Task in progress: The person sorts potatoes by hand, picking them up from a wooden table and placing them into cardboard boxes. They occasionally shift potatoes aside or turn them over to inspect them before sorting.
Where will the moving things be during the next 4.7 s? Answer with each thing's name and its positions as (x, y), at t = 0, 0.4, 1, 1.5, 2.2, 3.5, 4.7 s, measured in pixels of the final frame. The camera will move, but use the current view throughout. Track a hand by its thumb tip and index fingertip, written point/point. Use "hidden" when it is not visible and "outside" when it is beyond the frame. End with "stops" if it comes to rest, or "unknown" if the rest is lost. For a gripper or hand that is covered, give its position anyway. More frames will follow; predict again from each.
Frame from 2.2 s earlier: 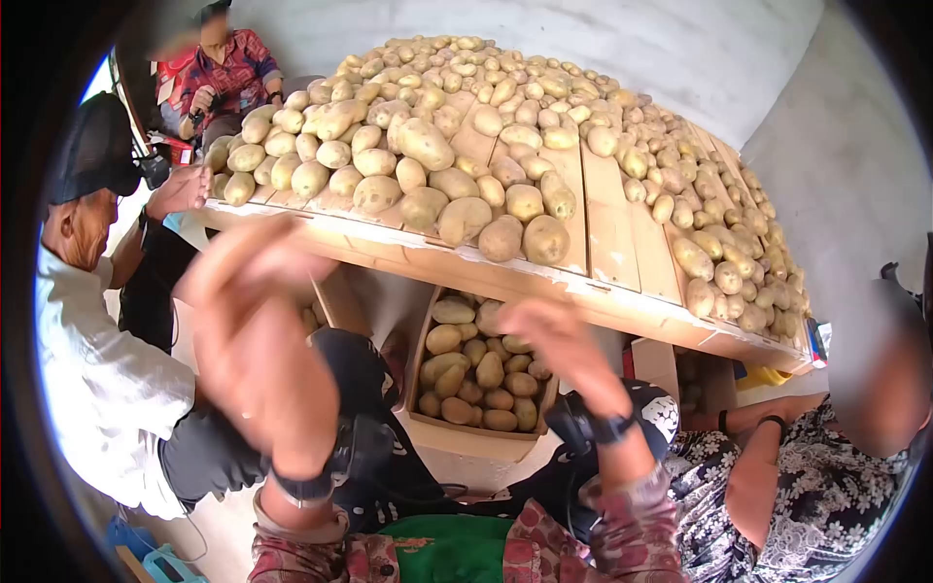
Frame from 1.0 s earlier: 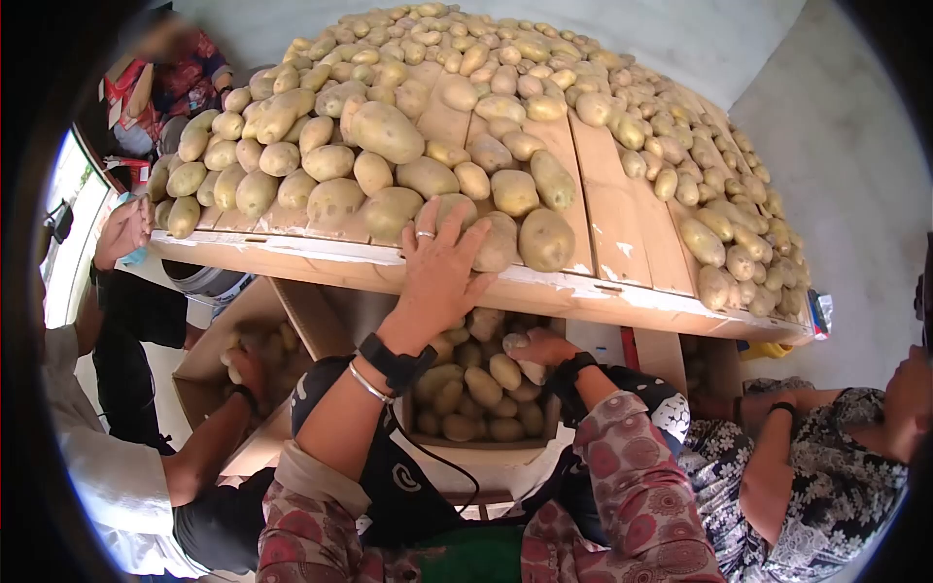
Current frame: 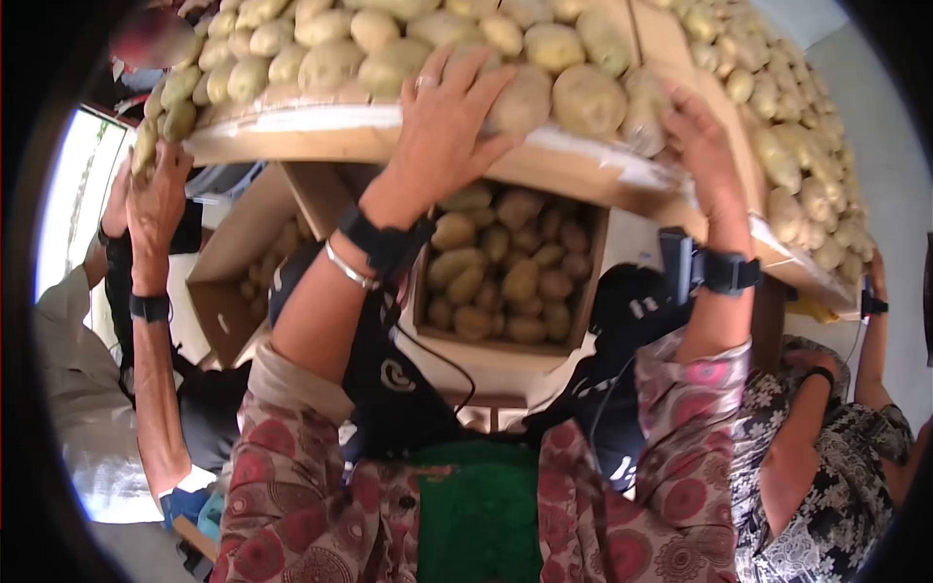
small round potato: hidden hidden hidden (480, 290) (651, 56) stops
left hand: (509, 132)/(513, 68) (490, 137)/(484, 82) (412, 73)/(407, 59) (425, 76)/(427, 63) (464, 81)/(467, 68) (377, 77)/(379, 61) (470, 81)/(479, 67)
right hand: (662, 110)/(658, 91) (712, 99)/(703, 94) (517, 295)/(509, 275) (489, 325)/(471, 289) (656, 58)/(665, 44) (506, 207)/(505, 172) (738, 150)/(767, 128)

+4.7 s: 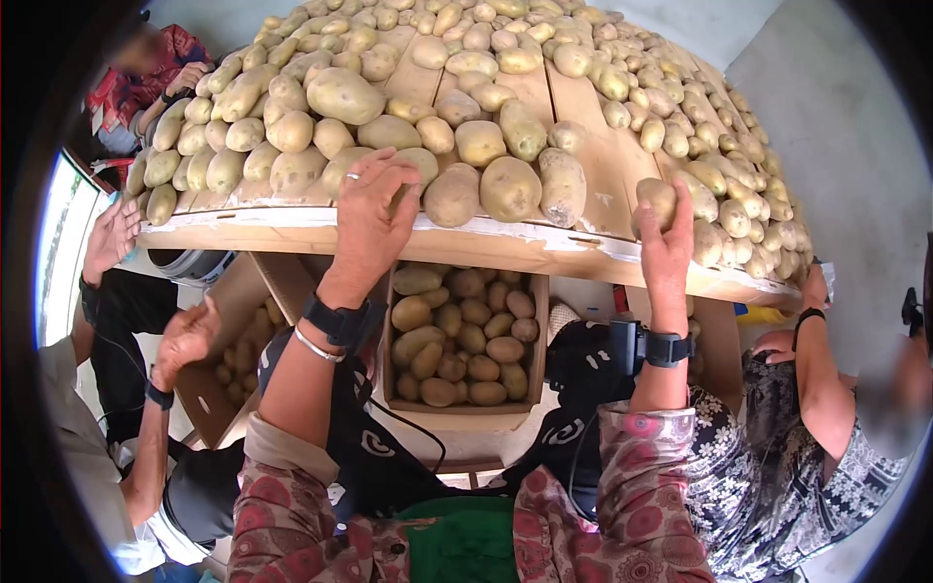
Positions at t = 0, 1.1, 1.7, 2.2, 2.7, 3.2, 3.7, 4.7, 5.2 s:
oblong tan blemished potato: (655, 206) (601, 211) stops
small yellow-green potato: hidden hidden hidden (426, 354) (411, 352) (636, 166) hidden hidden (602, 169)
left hand: (410, 190)/(416, 178) (415, 198)/(420, 185) (397, 190)/(400, 178) (361, 194)/(364, 183) (364, 177)/(367, 167) (378, 175)/(379, 166) (393, 177)/(397, 167) (361, 188)/(363, 176) (341, 195)/(342, 183)
right hand: (641, 204)/(667, 176) (588, 220)/(620, 194) (420, 362)/(413, 356) (422, 380)/(422, 362) (404, 366)/(419, 344) (654, 156)/(660, 141) (619, 166)/(612, 154) (407, 325)/(397, 317) (414, 322)/(406, 305)

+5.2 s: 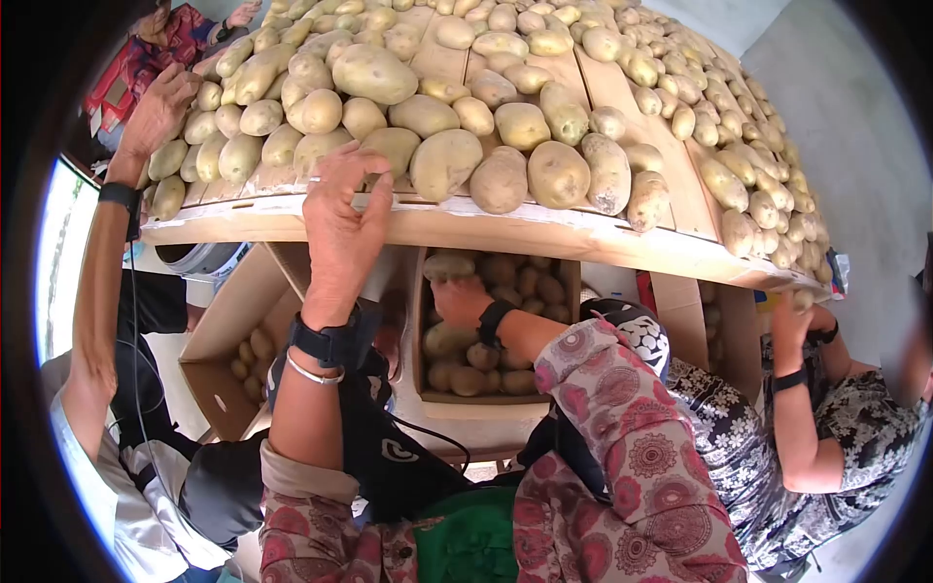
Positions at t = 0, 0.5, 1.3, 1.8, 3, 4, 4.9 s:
smooth golden oval potato: (449, 297) (461, 334) (684, 203) (677, 207) stops
long greenish potato: (445, 340) (445, 340) (445, 340) (445, 340) (456, 328) (692, 146) (671, 162)
left hand: (382, 180)/(384, 166) (427, 168)/(429, 158) (457, 170)/(462, 161) (458, 170)/(462, 160) (408, 178)/(414, 164) (406, 162)/(409, 148) (456, 158)/(461, 147)
right hand: (445, 311)/(436, 293) (477, 355)/(442, 323) (689, 205)/(701, 172) (692, 194)/(678, 182) (426, 350)/(419, 338) (739, 162)/(712, 124) (684, 172)/(682, 155)

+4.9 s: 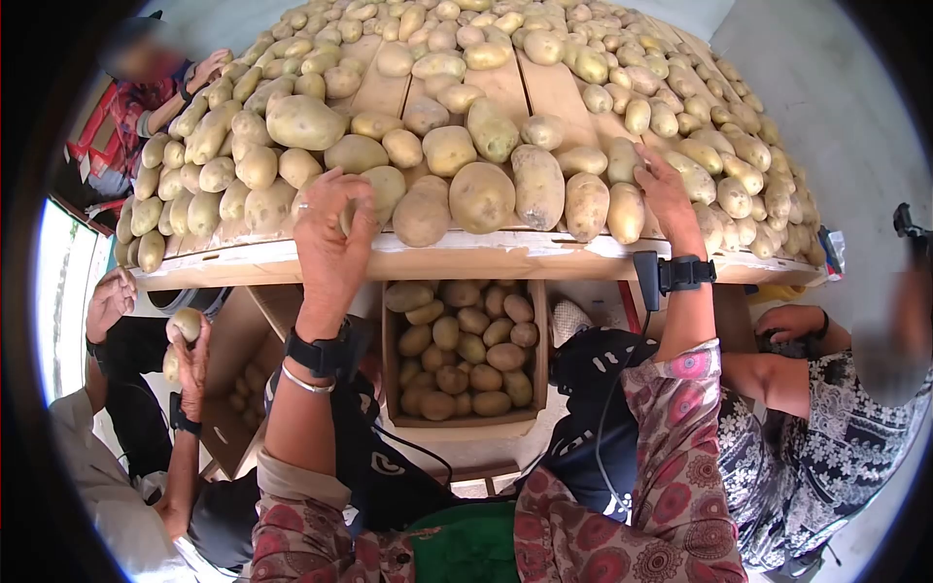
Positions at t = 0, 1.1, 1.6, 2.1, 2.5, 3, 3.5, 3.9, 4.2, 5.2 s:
pale green oblong potato: (408, 296) (401, 299) (535, 213) (660, 210) (657, 209) (652, 208) stops
plump yellow potato: hidden hidden hidden hidden hidden hidden hidden (416, 356) (530, 165) hidden
left hand: (367, 202)/(368, 191) (337, 210)/(338, 197) (313, 216)/(314, 203) (334, 207)/(334, 196) (338, 212)/(338, 197) (320, 214)/(314, 195) (309, 218)/(307, 203) (319, 217)/(317, 201) stops
right hand: (635, 170)/(633, 152) (406, 312)/(384, 281) (535, 246)/(530, 180) (654, 197)/(659, 181) (627, 175)/(621, 167) (447, 308)/(436, 272) (447, 280)/(446, 256) (414, 375)/(399, 337) (490, 160)/(504, 103) (457, 168)/(455, 167)

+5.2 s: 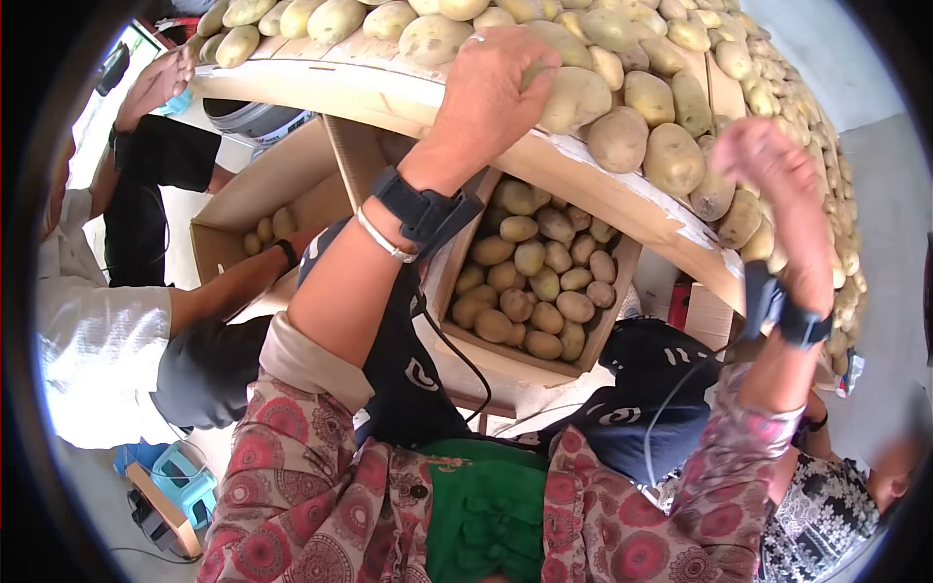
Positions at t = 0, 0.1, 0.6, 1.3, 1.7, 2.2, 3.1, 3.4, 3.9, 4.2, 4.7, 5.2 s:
small yellowish oval potato: hidden hidden (512, 230) (766, 82) (720, 101) stops
pale green oval potato: hidden hidden hidden (531, 255) (531, 255) (531, 255) (508, 254) (735, 168) (756, 157) stops
tapered yellow potato: hidden hidden hidden hidden hidden hidden hidden (547, 282) (547, 282) (547, 282) (524, 259) (671, 61)
left hand: (545, 75)/(552, 60) (540, 70)/(547, 56) (526, 62)/(533, 49) (556, 73)/(566, 60) (554, 71)/(565, 56) (541, 64)/(547, 53) (537, 55)/(547, 40) (545, 63)/(557, 50) (545, 64)/(553, 49) (533, 65)/(540, 48) (527, 60)/(537, 45) (538, 67)/(544, 52)
right hand: (741, 140)/(721, 132) (605, 236)/(590, 227) (516, 243)/(514, 215) (755, 86)/(767, 64) (719, 84)/(709, 85) (599, 219)/(580, 227) (512, 278)/(508, 236) (740, 192)/(757, 130) (765, 149)/(779, 120) (566, 245)/(557, 228) (521, 271)/(520, 245) (649, 83)/(679, 27)

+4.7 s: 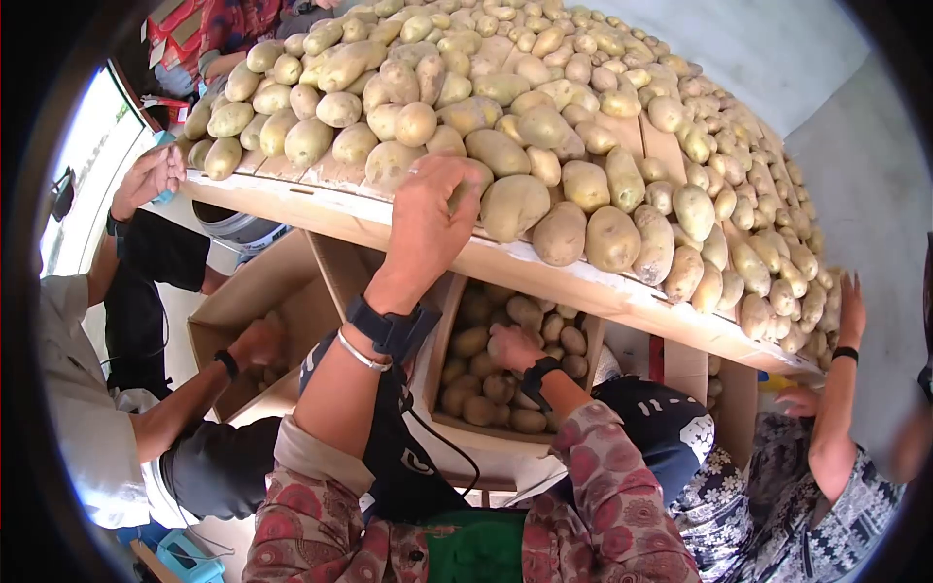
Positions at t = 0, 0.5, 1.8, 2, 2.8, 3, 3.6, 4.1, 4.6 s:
tapered yellow potato: (499, 347) (586, 166) (558, 175) (558, 175) (558, 175) (558, 175) (558, 175) (558, 175) hidden
pinkish tan potato: hidden hidden (571, 337) (527, 354) (597, 143) stops
brownish potato: hidden hidden hidden hidden hidden hidden (565, 335) (548, 267) (499, 157)
left hand: (470, 188)/(477, 174) (480, 192)/(483, 179) (498, 190)/(502, 178) (505, 192)/(513, 181) (485, 187)/(487, 174) (487, 188)/(489, 173) (492, 194)/(498, 181) (483, 193)/(492, 178) (470, 184)/(416, 101)
right hand: (497, 358)/(494, 335) (568, 195)/(590, 132) (565, 347)/(571, 326) (525, 367)/(520, 343) (616, 157)/(610, 133) (614, 201)/(601, 184) (561, 341)/(562, 321) (548, 291)/(537, 231) (496, 189)/(486, 137)

